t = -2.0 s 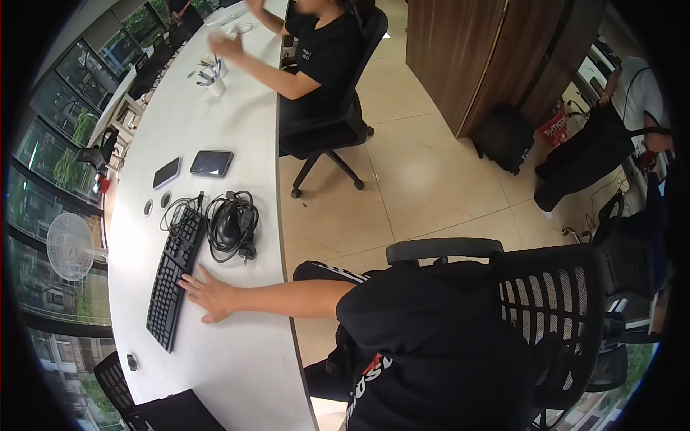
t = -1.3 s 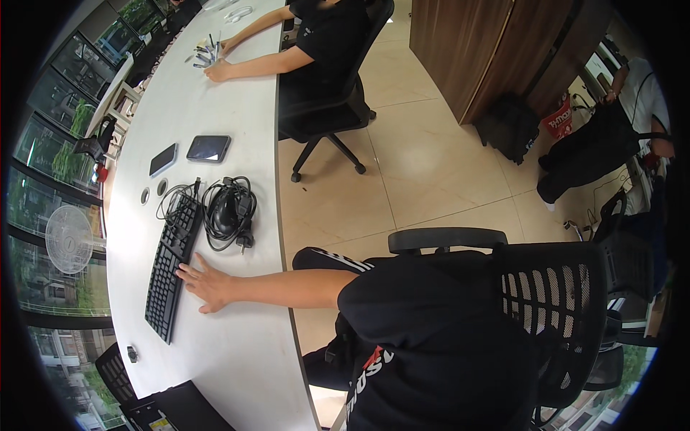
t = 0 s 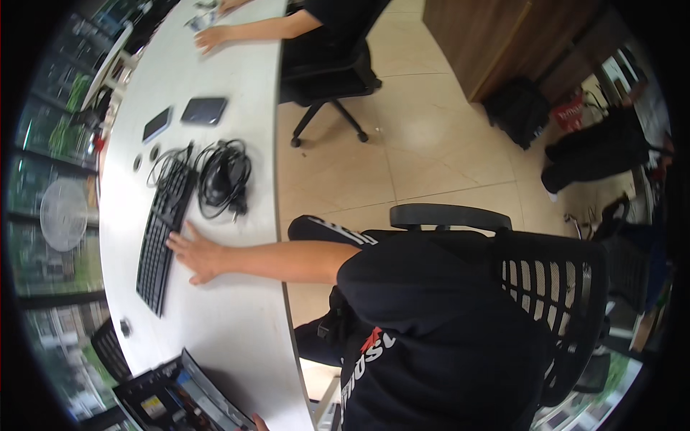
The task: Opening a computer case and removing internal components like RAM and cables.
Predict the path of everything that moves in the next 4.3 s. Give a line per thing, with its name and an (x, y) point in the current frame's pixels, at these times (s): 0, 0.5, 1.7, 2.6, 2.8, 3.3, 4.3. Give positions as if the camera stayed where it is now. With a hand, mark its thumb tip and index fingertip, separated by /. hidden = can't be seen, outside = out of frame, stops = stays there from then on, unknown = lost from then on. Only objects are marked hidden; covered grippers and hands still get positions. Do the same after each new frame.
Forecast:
metal computer side panel: (219, 397) (215, 388) (219, 401) (233, 388) (234, 384) stops
left hand: (247, 417)/(234, 422) (262, 403)/(251, 415) (263, 405)/(249, 417) (281, 379)/(266, 392) (285, 372)/(272, 387) stops
right hand: (194, 283)/(179, 255) (203, 257)/(188, 236) unknown

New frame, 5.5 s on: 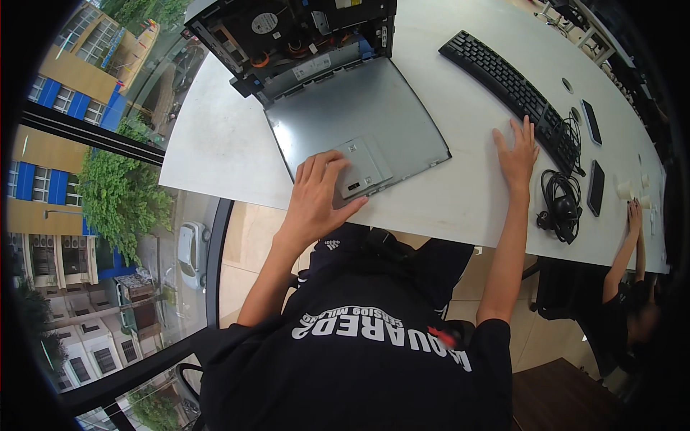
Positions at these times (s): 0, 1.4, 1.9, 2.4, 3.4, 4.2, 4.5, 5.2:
orange SATA cable: (260, 62) (260, 62) (260, 62) (260, 62) hidden (383, 180) (385, 187) (387, 179)
left hand: (357, 197)/(347, 167) (364, 199)/(346, 166) (363, 194)/(344, 158) (335, 132)/(303, 96) (312, 74)/(301, 80) (385, 195)/(382, 191) (387, 201)/(384, 196) (378, 187)/(380, 178)

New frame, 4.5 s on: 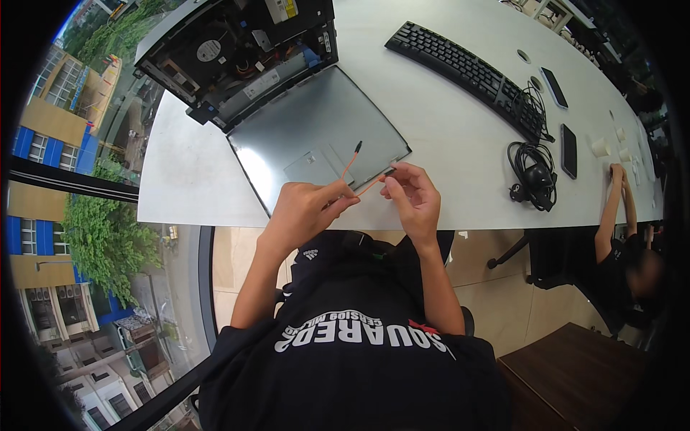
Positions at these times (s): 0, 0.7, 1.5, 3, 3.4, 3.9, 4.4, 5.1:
orange SATA cable: (345, 189) (345, 181) (352, 179) (362, 196) (365, 195) (366, 193) (370, 192) (374, 191)
left hand: (351, 201)/(347, 198) (339, 189)/(341, 180) (347, 188)/(350, 179) (352, 199)/(357, 188) (357, 199)/(356, 188) (353, 195)/(353, 181) (358, 193)/(357, 184) (352, 194)/(356, 184)
right hand: (388, 183)/(391, 166) (392, 189)/(393, 180) (377, 203)/(374, 194) (376, 206)/(373, 197) (376, 206)/(373, 197) (379, 204)/(378, 195) (376, 203)/(373, 193) (378, 201)/(377, 190)

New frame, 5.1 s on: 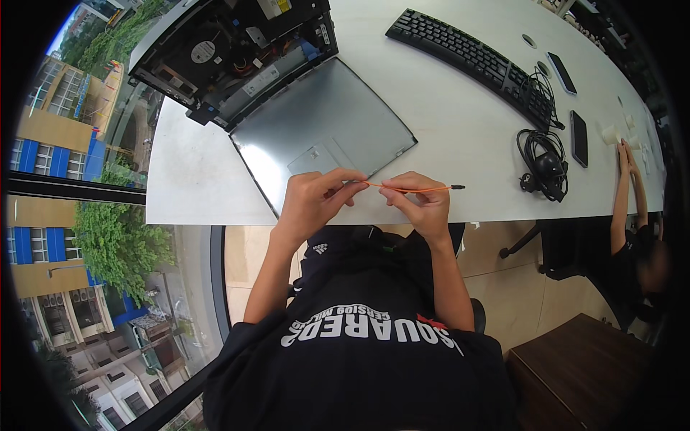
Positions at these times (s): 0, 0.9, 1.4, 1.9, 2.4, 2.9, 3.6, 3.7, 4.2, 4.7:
orange SATA cable: (379, 185) (379, 178) (380, 180) (378, 178) (373, 182) (368, 184) (359, 182) (359, 182) (365, 176) (378, 169)
left hand: (358, 188)/(361, 178) (353, 182)/(351, 177) (359, 183)/(357, 175) (366, 186)/(365, 170) (371, 188)/(372, 178) (371, 189)/(370, 177) (369, 187)/(368, 175) (370, 190)/(371, 177) (352, 181)/(346, 170) (334, 172)/(328, 162)
right hand: (385, 194)/(383, 183) (389, 186)/(384, 172) (384, 190)/(379, 175) (390, 188)/(385, 174) (389, 191)/(387, 180) (386, 195)/(383, 184) (391, 190)/(389, 180) (390, 190)/(388, 181) (400, 184)/(398, 176) (413, 180)/(411, 170)

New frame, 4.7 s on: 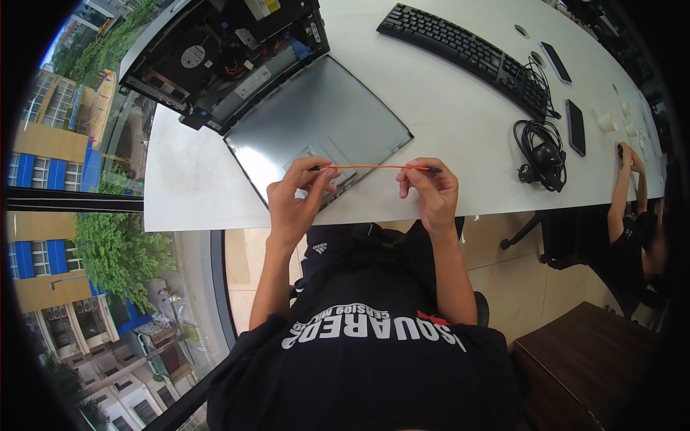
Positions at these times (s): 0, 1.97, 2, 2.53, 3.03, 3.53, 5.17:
orange SATA cable: (374, 166) (282, 92) (281, 92) (281, 92) (283, 91) (280, 92) (285, 85)
left hand: (330, 171)/(323, 162) (261, 109)/(259, 101) (263, 110)/(261, 102) (264, 109)/(262, 102) (284, 110)/(276, 99) (296, 113)/(285, 98) (238, 26)/(224, 40)
right hand: (410, 175)/(408, 165) (406, 170)/(404, 151) (406, 169)/(403, 151) unknown

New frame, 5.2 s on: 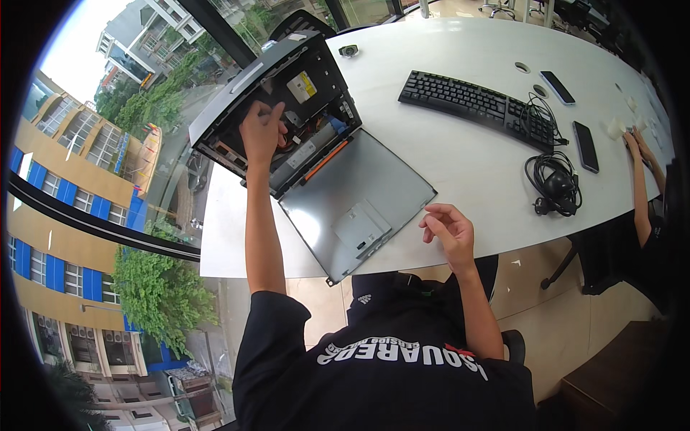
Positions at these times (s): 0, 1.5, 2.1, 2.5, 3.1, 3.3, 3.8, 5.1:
slim optical drive in black caddy: (300, 89) (303, 99) (360, 157) (355, 172) (359, 166) (360, 164) (369, 160) (369, 160)
left hand: (285, 106)/(274, 118) (286, 116)/(278, 128) (317, 172)/(307, 179) (320, 190)/(318, 185) (325, 194)/(325, 187) (327, 194)/(327, 185) (354, 183)/(351, 171) (320, 137)/(307, 128)

